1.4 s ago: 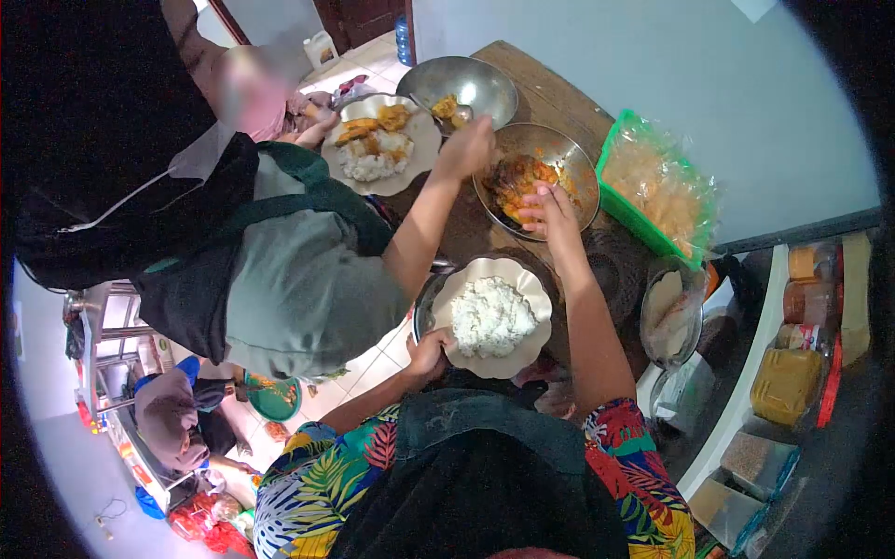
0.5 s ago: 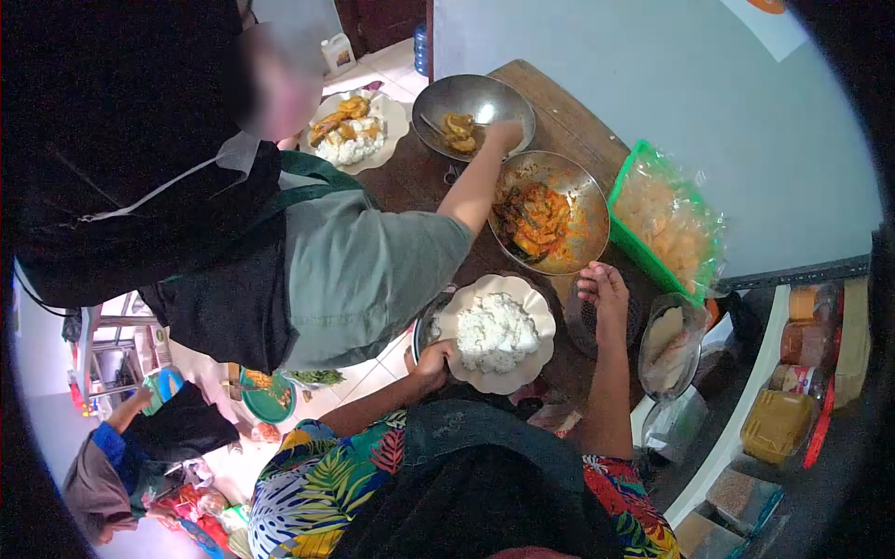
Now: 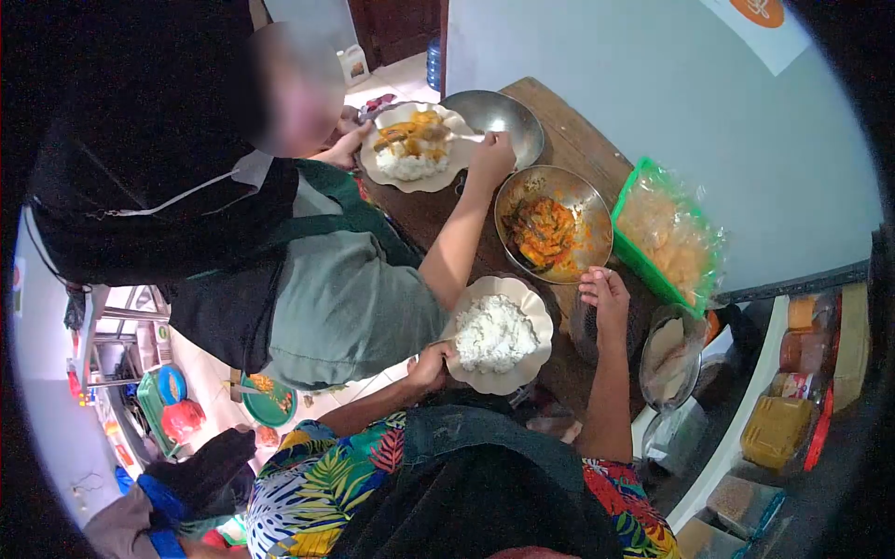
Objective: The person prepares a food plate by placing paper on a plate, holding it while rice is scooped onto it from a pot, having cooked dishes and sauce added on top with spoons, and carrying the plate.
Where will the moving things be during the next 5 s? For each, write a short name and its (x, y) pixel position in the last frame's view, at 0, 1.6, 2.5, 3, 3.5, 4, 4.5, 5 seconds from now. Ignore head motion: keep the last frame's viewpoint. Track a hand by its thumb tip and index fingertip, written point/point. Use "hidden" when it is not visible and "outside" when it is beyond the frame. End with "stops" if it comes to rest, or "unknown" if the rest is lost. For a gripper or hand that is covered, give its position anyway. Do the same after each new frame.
cream scalloped plate with rice: (495, 335) (512, 342) (513, 300) (502, 301) (481, 286) (493, 267) (522, 259) (496, 247)
metal spoon with red sauce: (562, 274) (548, 244) (598, 219) (589, 217) (584, 221) (592, 231) (566, 246) (601, 240)
left hand: (452, 351)/(461, 345) (542, 267)/(544, 263) (447, 237)/(447, 237) (462, 312)/(474, 308) (446, 308)/(456, 297) (461, 296)/(469, 280) (486, 284)/(493, 269) (464, 278)/(469, 258)
right hand: (600, 272)/(592, 269) (555, 257)/(545, 261) (607, 223)/(610, 225) (597, 224)/(599, 228) (590, 226)/(589, 231) (603, 231)/(599, 233) (592, 263)/(591, 255) (616, 250)/(618, 248)

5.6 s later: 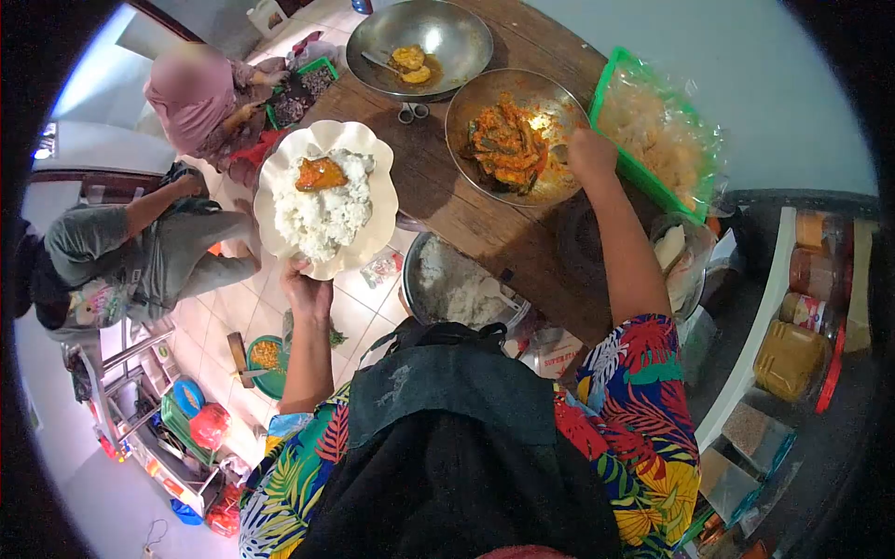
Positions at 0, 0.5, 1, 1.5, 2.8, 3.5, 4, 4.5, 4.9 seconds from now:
cream scalloped plate with rice: (324, 198) (331, 202) (338, 203) (341, 205) (343, 207) (344, 206) (342, 202) (388, 169) (375, 158)
metal spoon with red sauce: (562, 152) (536, 119) (531, 121) (546, 128) (522, 110) (509, 144) (504, 131) (432, 141) (517, 119)
left hand: (304, 260)/(305, 231) (305, 259)/(309, 233) (310, 259)/(315, 233) (310, 258)/(318, 234) (311, 258)/(319, 236) (308, 257)/(319, 235) (308, 249)/(322, 227) (350, 216)/(362, 197) (329, 204)/(344, 181)
right hand: (580, 145)/(581, 148) (562, 127)/(563, 123) (548, 119)/(546, 113) (566, 132)/(569, 135) (537, 118)/(535, 118) (529, 136)/(537, 144) (526, 126)/(528, 135) (487, 166)/(473, 144) (542, 135)/(539, 128)

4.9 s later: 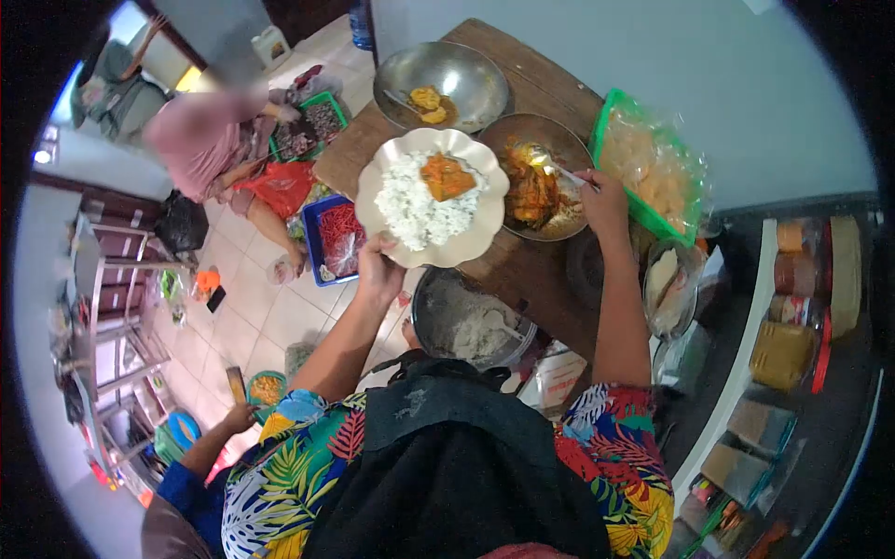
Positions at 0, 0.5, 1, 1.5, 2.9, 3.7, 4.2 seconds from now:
cream scalloped plate with rice: (432, 198) (358, 225) (349, 273) (329, 218) (385, 172) (429, 162) (421, 162)
metal spoon with red sauce: (559, 169) (536, 163) (540, 148) (544, 134) (538, 186) hidden hidden
left hand: (389, 240)/(399, 218) (324, 271)/(331, 245) (319, 321)/(329, 295) (279, 251)/(299, 236) (330, 186)/(351, 179) (371, 173)/(393, 161) (365, 173)/(388, 164)
right hand: (581, 184)/(577, 177) (554, 166)/(556, 161) (553, 159)/(554, 151) (560, 135)/(556, 124) (551, 176)/(558, 178) (569, 191)/(575, 190) (569, 174)/(572, 177)

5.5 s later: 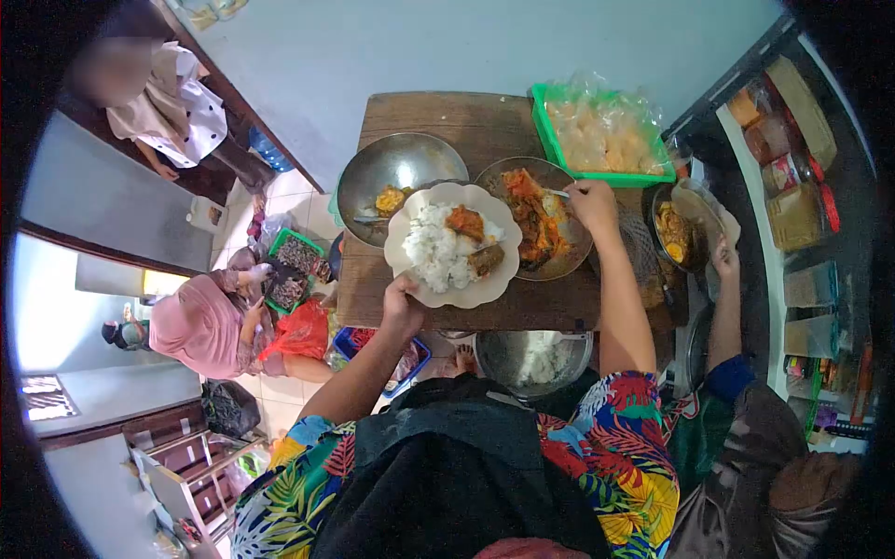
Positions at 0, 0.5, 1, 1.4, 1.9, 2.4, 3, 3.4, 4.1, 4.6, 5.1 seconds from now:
cream scalloped plate with rice: (453, 245) (454, 245) (445, 272) (379, 339) (350, 353) (350, 346) (352, 348) (351, 352) (362, 302) (365, 331) (358, 335)
metal spoon with red sauce: (551, 191) (490, 220) (556, 219) (548, 236) (538, 256) stops
metal spoon with yellow curry: (372, 219) (372, 219) (372, 219) (372, 219) hidden hidden (427, 188) (414, 210) (434, 193) (435, 200) (421, 219)
left hand: (414, 281)/(425, 259) (414, 279)/(429, 258) (407, 310)/(421, 289) (353, 385)/(360, 359) (340, 401)/(341, 377) (343, 390)/(358, 372) (336, 398)/(340, 372) (340, 400)/(341, 376) (346, 349)/(347, 325) (347, 375)/(356, 355) (342, 380)/(351, 362)
right hand: (571, 191)/(569, 192) (539, 231)/(530, 218) (565, 220)/(565, 216) (523, 219)/(528, 214) (369, 215)/(371, 214) (396, 203)/(397, 200) (429, 173)/(434, 175) (425, 197)/(426, 197) (445, 184)/(442, 187) (443, 180)/(448, 183) (432, 206)/(431, 209)

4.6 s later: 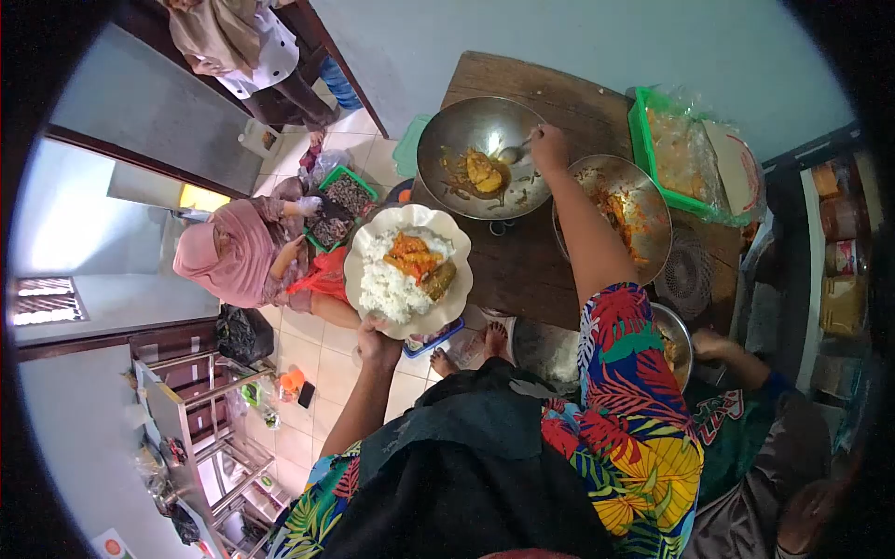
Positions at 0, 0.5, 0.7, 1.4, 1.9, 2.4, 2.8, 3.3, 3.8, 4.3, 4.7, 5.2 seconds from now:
cream scalloped plate with rice: (408, 273) (400, 275) (400, 265) (437, 217) (415, 245) (398, 280) (399, 265) (401, 248) (411, 251) (404, 270) (404, 276) (403, 263)
metal spoon with yellow curry: (515, 151) (493, 168) (494, 164) (437, 173) (502, 146) (506, 170) (487, 170) (410, 200) (450, 150) (471, 160) (499, 150) (499, 188)
left hand: (376, 317)/(392, 296) (370, 320)/(385, 302) (370, 311)/(383, 290) (404, 262)/(413, 249) (383, 293)/(392, 266) (367, 326)/(379, 306) (371, 313)/(380, 290) (370, 293)/(382, 274) (377, 298)/(388, 274) (374, 317)/(387, 294) (376, 319)/(385, 297) (377, 305)/(387, 285)
right hand: (533, 130)/(537, 135) (514, 155)/(511, 158) (517, 151)/(514, 156) (473, 148)/(470, 149) (533, 120)/(533, 123) (517, 151)/(518, 155) (516, 149)/(514, 155) (445, 162)/(441, 168) (501, 128)/(494, 131) (497, 147)/(495, 147) (527, 143)/(534, 147) (524, 179)/(526, 180)

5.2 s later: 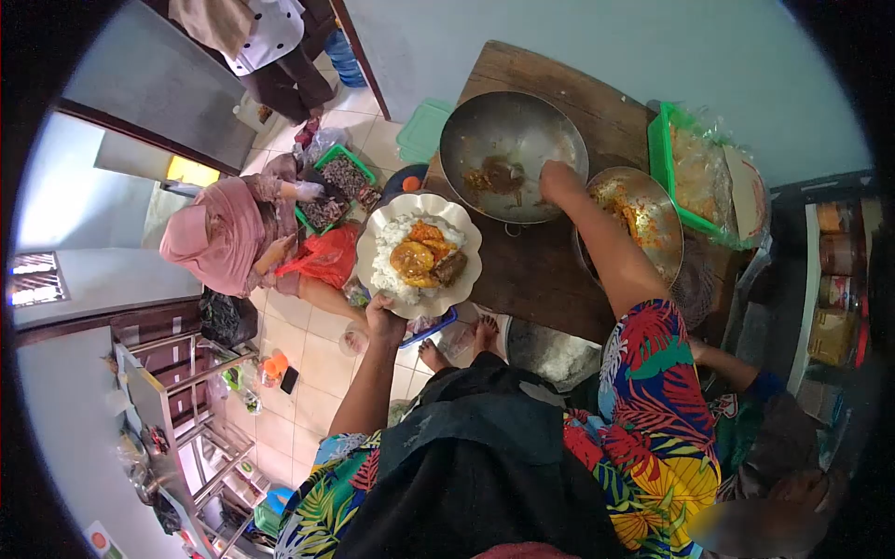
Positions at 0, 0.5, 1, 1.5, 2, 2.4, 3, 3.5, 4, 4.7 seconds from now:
cream scalloped plate with rice: (418, 256) (417, 239) (422, 241) (426, 241) (427, 246) stops
metal spoon with yellow curry: (523, 186) (493, 192) (464, 224) (483, 189) (529, 180) (498, 195) (453, 231) (522, 146) (480, 190) (475, 217)
left hand: (389, 299)/(399, 277) (389, 279)/(397, 257) (396, 279)/(402, 257) (401, 279)/(409, 259) (399, 283)/(409, 265) (400, 283)/(410, 263) (408, 284)/(418, 265) (406, 284)/(415, 266) (405, 283)/(413, 265) (405, 284)/(409, 271)
right hand: (549, 179)/(549, 181) (521, 191)/(512, 193) (502, 224)/(491, 219) (526, 200)/(519, 194) (549, 167)/(550, 169) (527, 191)/(516, 192) (501, 239)/(491, 229) (551, 157)/(551, 158) (511, 198)/(502, 195) (523, 229)/(513, 215)

